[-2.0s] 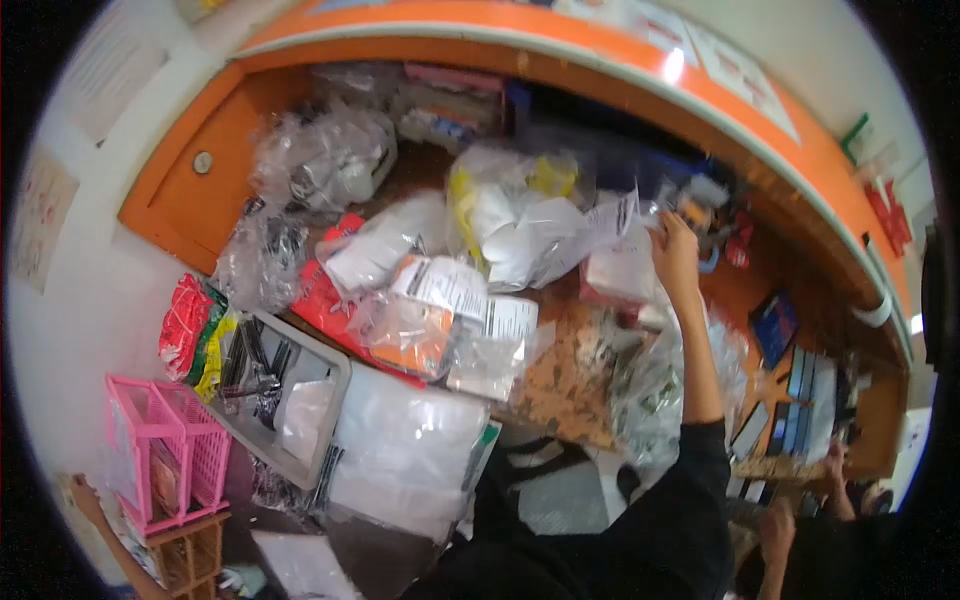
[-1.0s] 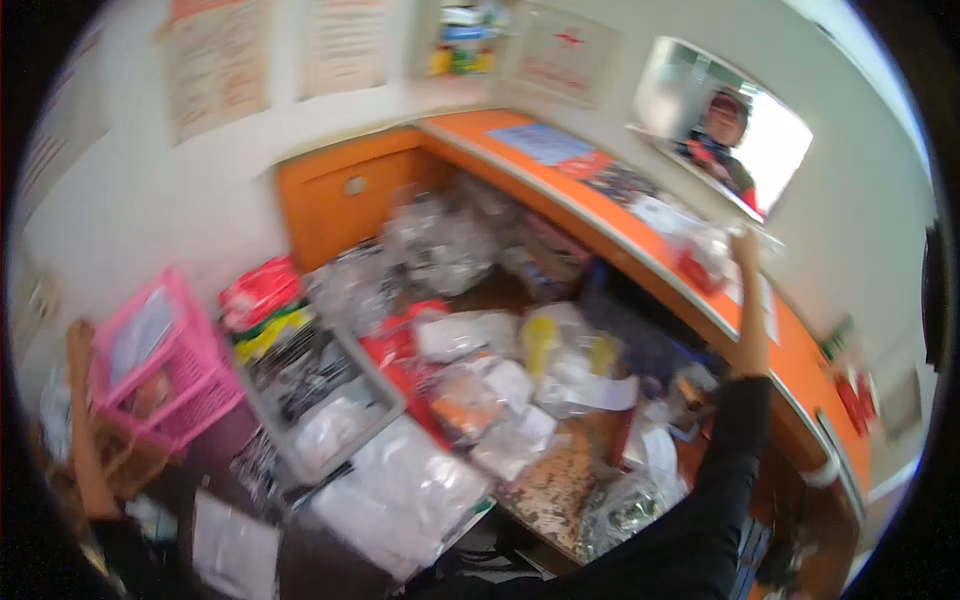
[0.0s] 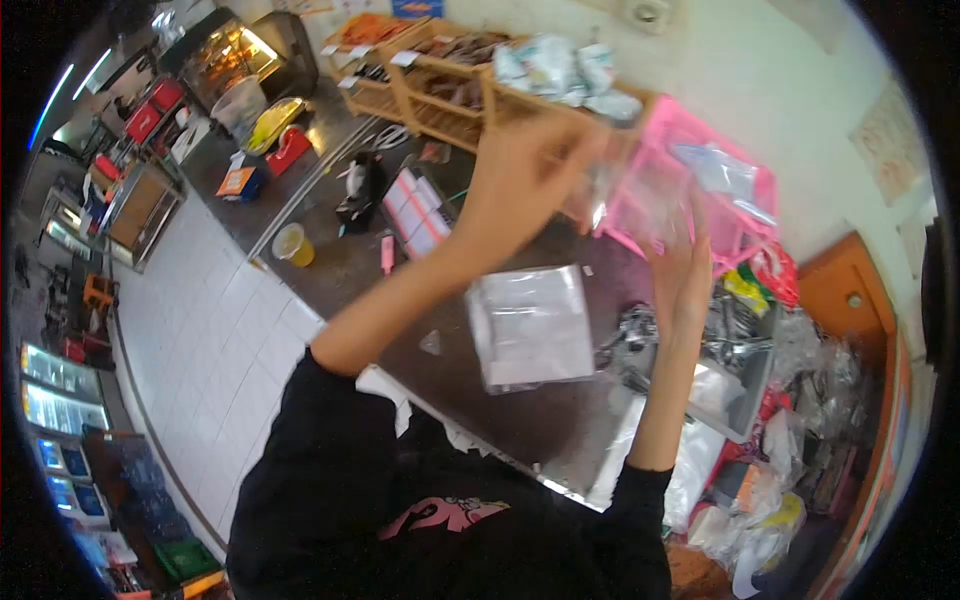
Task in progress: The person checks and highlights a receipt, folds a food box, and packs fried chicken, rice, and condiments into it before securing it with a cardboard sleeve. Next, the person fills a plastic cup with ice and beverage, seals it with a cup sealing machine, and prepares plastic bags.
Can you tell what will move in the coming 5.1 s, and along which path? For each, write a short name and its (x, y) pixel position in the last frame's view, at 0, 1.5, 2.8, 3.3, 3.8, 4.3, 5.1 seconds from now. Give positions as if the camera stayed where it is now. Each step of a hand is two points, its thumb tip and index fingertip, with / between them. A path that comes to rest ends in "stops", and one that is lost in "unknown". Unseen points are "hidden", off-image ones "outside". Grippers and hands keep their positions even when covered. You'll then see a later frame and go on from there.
small clear plastic bag: (638, 187) (281, 340) (308, 358) (314, 344) (296, 367) (247, 319) (174, 293)
left hand: (593, 148)/(597, 151) (296, 338)/(294, 332) (308, 360)/(315, 348) (304, 340)/(306, 340) (300, 362)/(301, 352) (247, 344)/(242, 332) (177, 301)/(172, 297)
right hand: (690, 227)/(678, 192) (293, 330)/(304, 339) (318, 356)/(321, 350) (323, 348)/(327, 347) (302, 360)/(304, 360) (255, 331)/(257, 327) (175, 274)/(174, 269)

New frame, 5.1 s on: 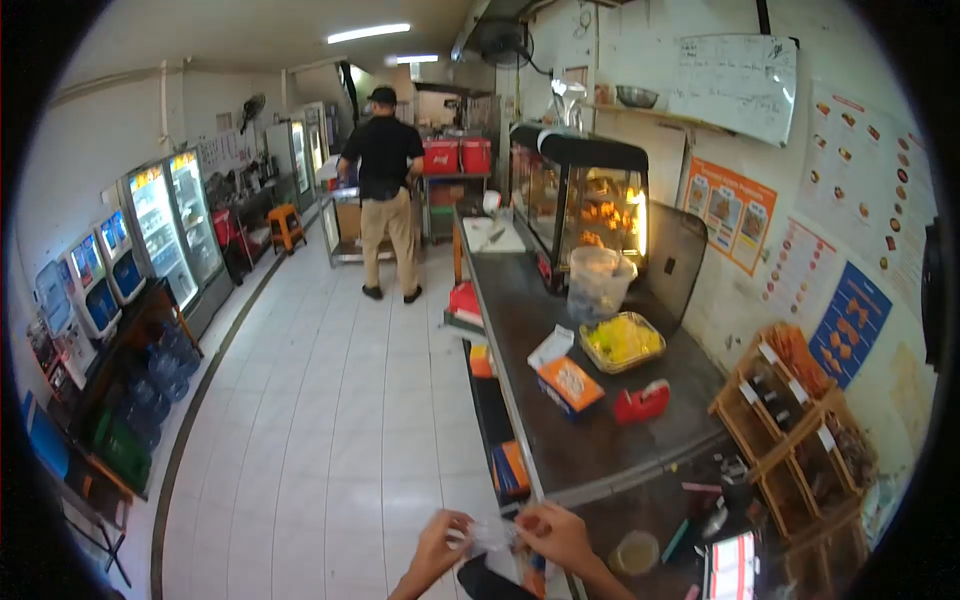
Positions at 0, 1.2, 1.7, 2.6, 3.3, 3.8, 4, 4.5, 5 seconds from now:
small clear plastic bag: (492, 538) hidden (414, 240) (399, 216) (353, 393) (487, 435) (526, 450) (577, 468) (619, 475)
small sauce cup: hidden hidden hidden (407, 214) (432, 294) (480, 425) (517, 463) (581, 452) (643, 436)

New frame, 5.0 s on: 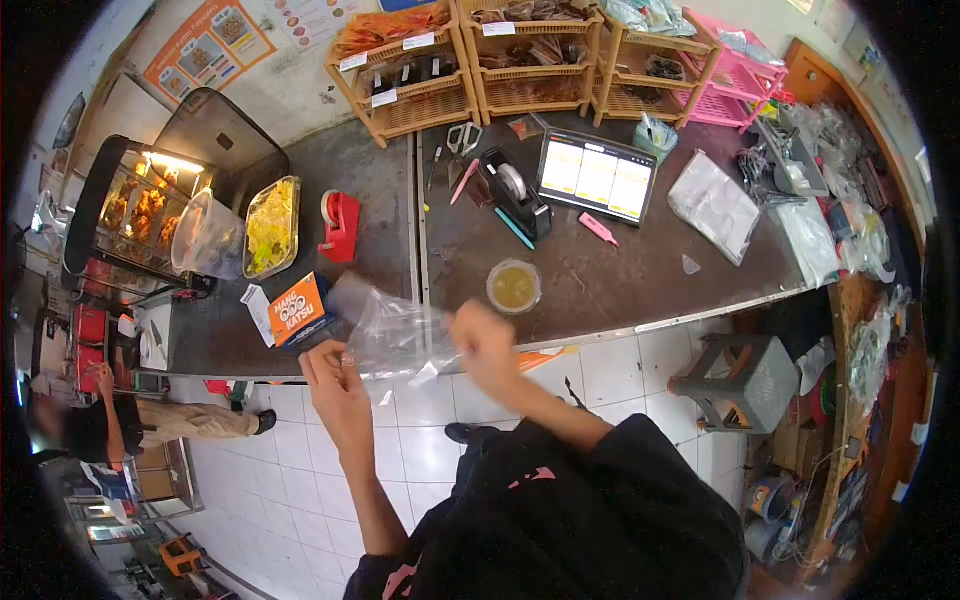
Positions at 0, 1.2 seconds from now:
small clear plastic bag: (396, 339) (393, 411)
left hand: (355, 365)/(353, 354) (380, 419)/(351, 408)
right hand: (445, 343)/(448, 339) (398, 383)/(379, 368)

